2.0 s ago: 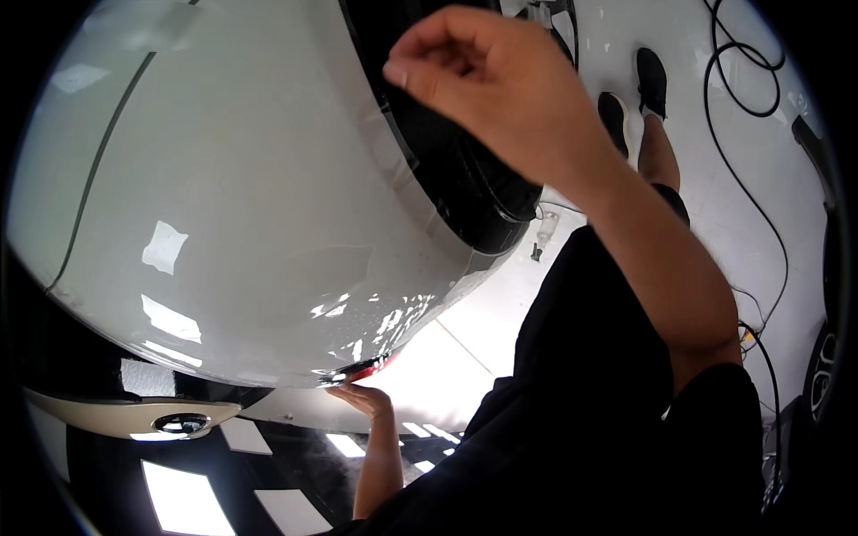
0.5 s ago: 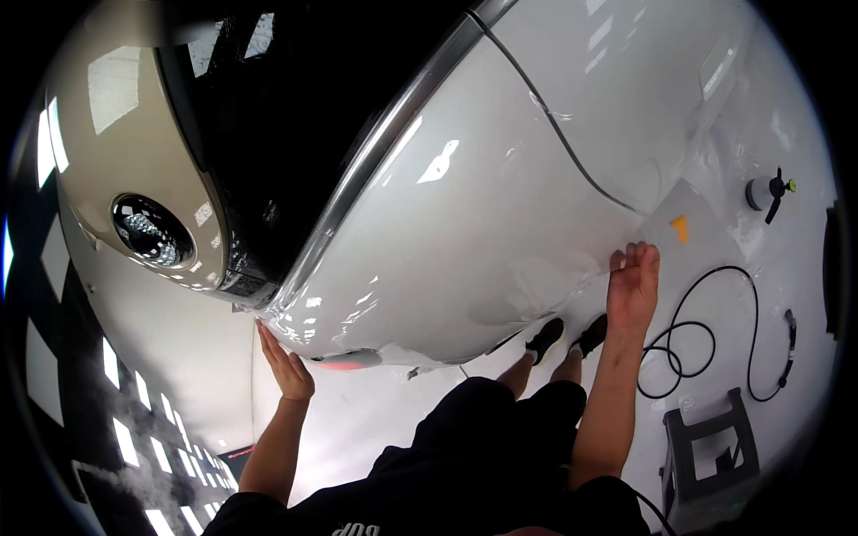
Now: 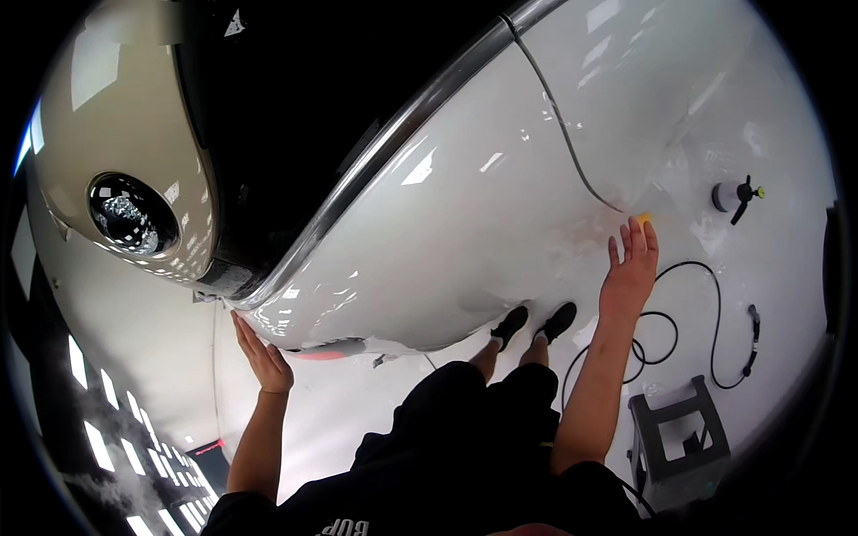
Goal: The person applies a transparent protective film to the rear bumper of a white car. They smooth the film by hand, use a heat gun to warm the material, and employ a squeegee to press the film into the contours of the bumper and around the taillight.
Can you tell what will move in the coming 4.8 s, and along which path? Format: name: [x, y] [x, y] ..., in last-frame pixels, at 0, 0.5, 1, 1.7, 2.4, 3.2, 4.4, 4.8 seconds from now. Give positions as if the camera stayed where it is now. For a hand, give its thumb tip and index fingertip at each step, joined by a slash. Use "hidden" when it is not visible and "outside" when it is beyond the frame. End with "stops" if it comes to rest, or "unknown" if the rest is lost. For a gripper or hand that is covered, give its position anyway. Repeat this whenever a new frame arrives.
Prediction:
transparent protective film: [442, 241] [398, 263] [410, 276] [404, 280] [426, 264] [428, 279] [466, 264] [431, 242]
right hand: [633, 224]/[642, 215] [561, 136]/[575, 138] [555, 116]/[570, 117] [574, 111]/[581, 100] [572, 121]/[582, 119] [588, 221]/[597, 211] [596, 331]/[608, 322] [508, 512]/[500, 514]

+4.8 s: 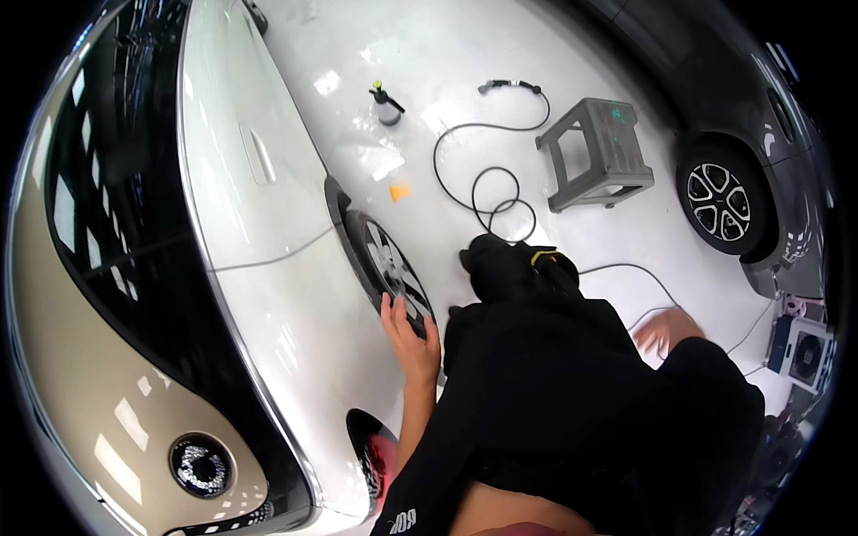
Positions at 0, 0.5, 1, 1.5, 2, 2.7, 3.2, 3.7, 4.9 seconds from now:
blue cloth: hidden hidden hidden hidden hidden hidden [527, 8] outside [540, 28]
left hand: [426, 316]/[402, 296] [424, 250]/[407, 237] [419, 197]/[405, 201] [381, 71]/[377, 76] [399, 117]/[390, 128] [469, 75]/[459, 86] [489, 106]/[480, 117] [472, 6]/[463, 9] outside
right hand: [636, 324]/[641, 332] [587, 211]/[588, 214] [583, 165]/[582, 170] [572, 103]/[574, 106] [553, 68]/[553, 72] [529, 44]/[528, 52] [530, 8]/[524, 6] outside [545, 23]/[547, 23]

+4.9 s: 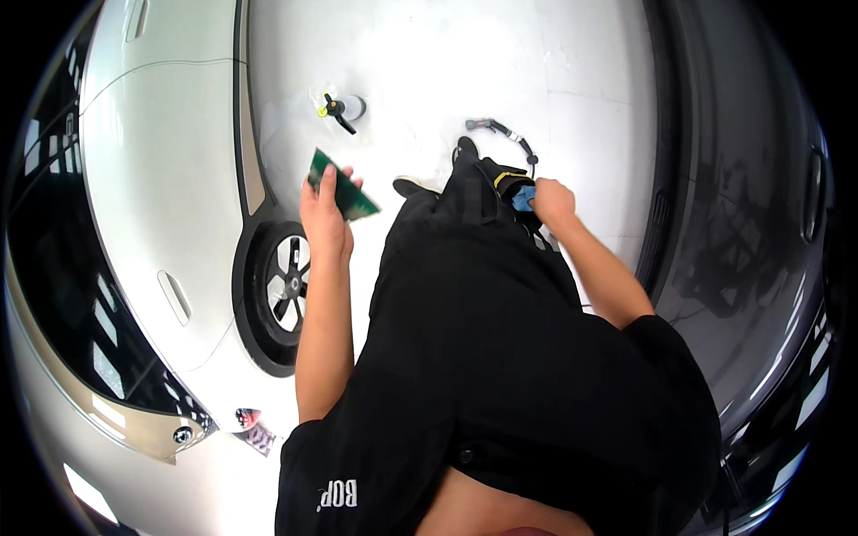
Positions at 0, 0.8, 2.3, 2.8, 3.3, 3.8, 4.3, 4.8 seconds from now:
gray and black steam gun with hose: [499, 127] [505, 139] [366, 265] [246, 256] [238, 277] [249, 318] [226, 317] [222, 304]
dark green squeegee: [343, 190] [370, 317] [281, 266] hidden hidden hidden hidden [188, 382]
blue cloth: [524, 200] hidden [276, 320] stops
left hand: [331, 172]/[332, 168] [379, 319]/[371, 315] [260, 257]/[264, 247] [275, 274]/[258, 263] [242, 292]/[248, 283] [254, 335]/[267, 314] [225, 340]/[218, 328] [181, 364]/[177, 361]
right hand: [535, 203]/[541, 200] [509, 140]/[510, 136] [369, 281]/[380, 262] [235, 279]/[245, 265] [195, 303]/[197, 276] [191, 294]/[201, 275] [219, 313]/[220, 298] [221, 321]/[225, 311]

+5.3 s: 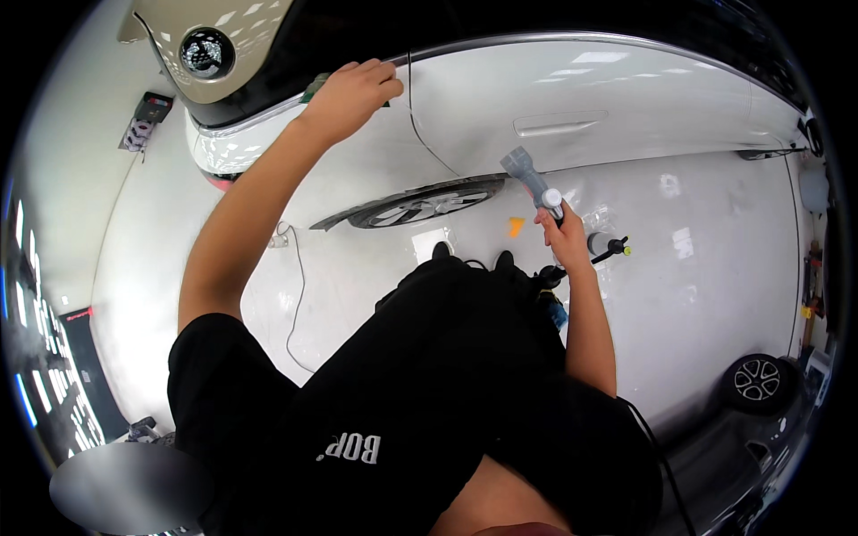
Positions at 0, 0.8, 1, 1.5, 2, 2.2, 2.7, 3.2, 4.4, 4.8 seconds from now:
gray and black steam gun with hose: [550, 208] [526, 196] [528, 199] [542, 201] [620, 257] [611, 303] hidden hidden hidden hidden
dark green squeegee: [316, 88] hidden hidden hidden [363, 214] [431, 234] [457, 238] [389, 151] [398, 65] [416, 51]
left hand: [373, 97]/[385, 91] [368, 107]/[379, 101] [378, 101]/[388, 95] [397, 79]/[403, 72] [394, 205]/[399, 194] [449, 227]/[449, 219] [437, 178]/[477, 181] [385, 154]/[394, 159] stops
right hand: [538, 205]/[541, 206] [514, 205]/[519, 193] [514, 209]/[517, 196] [533, 208]/[538, 200] [628, 259]/[626, 259] [625, 296]/[621, 300] [485, 218]/[477, 218] [407, 158]/[411, 146] [417, 88]/[415, 77] [421, 61]/[407, 47]

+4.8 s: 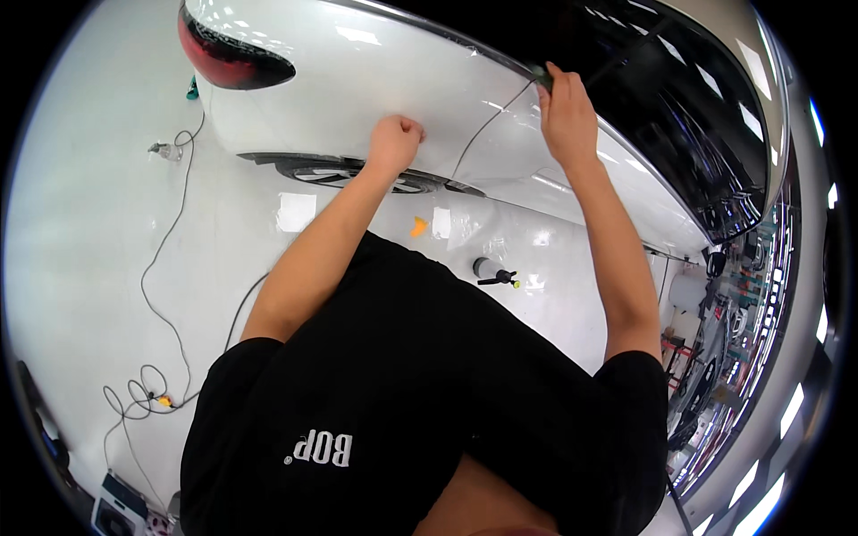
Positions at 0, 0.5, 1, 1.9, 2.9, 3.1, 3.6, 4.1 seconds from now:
dark green squeegee: [543, 78] [451, 168] [454, 133] [477, 114] [512, 84] [542, 102] [546, 101] [476, 208]
left hand: [415, 125]/[418, 136] [352, 205]/[357, 202] [370, 235]/[372, 232] [366, 197]/[365, 191] [369, 185]/[370, 178] [330, 190]/[332, 184] [317, 201]/[318, 196] [328, 205]/[328, 199]
right hand: [537, 86]/[541, 70] [444, 180]/[427, 162] [439, 154]/[424, 133] [486, 128]/[481, 107] [529, 100]/[512, 73] [551, 116]/[540, 86] [550, 116]/[548, 86] [469, 214]/[466, 197]

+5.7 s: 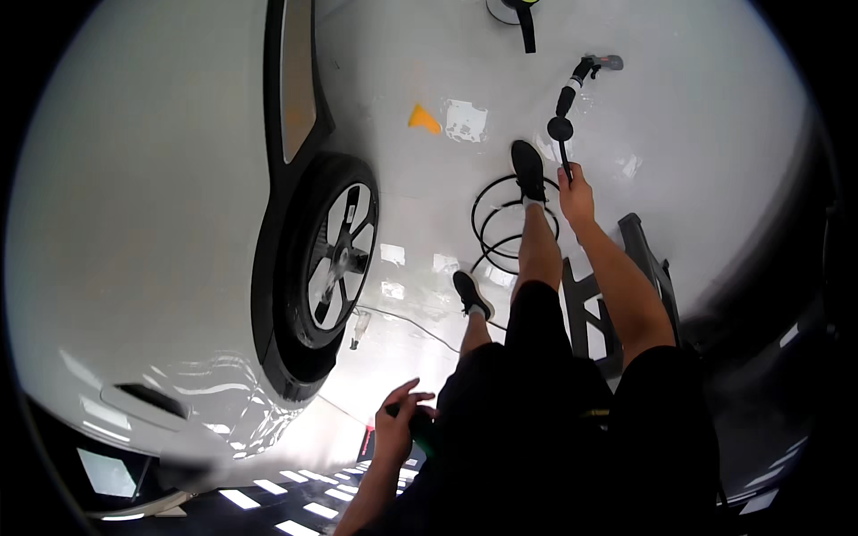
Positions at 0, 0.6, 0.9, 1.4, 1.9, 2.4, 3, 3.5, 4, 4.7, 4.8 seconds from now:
gray and black steam gun with hose: [578, 79] [434, 313] [376, 426] [381, 489] [389, 498] [348, 465] [313, 452] [297, 449] [295, 447] [375, 448] [417, 416]
dark green squeegee: [421, 429] [387, 416] [374, 411] [321, 420] [288, 424] [266, 426] [259, 430] [275, 449] [266, 445] [264, 429] [262, 430]
transparent protective film: [228, 409] [228, 409] [228, 409] [228, 409] [228, 409] [228, 409] [275, 379] [265, 383] [258, 386] [257, 376] [256, 379]
left hand: [418, 413]/[422, 399] [395, 405]/[405, 396] [372, 406]/[386, 405] [412, 492]/[406, 473] [350, 462]/[347, 457] [265, 428]/[259, 423] [259, 434]/[258, 429] [262, 454]/[263, 448] [250, 446]/[252, 443] [255, 429]/[253, 422] [256, 430]/[254, 424]
right hand: [560, 166]/[562, 169] [512, 349]/[518, 341] [420, 426]/[423, 420] [425, 503]/[436, 481] [384, 492]/[392, 484] [351, 463]/[353, 456] [319, 453]/[320, 446] [305, 445]/[307, 438] [304, 442]/[306, 437] [372, 434]/[377, 427] [411, 403]/[417, 399]

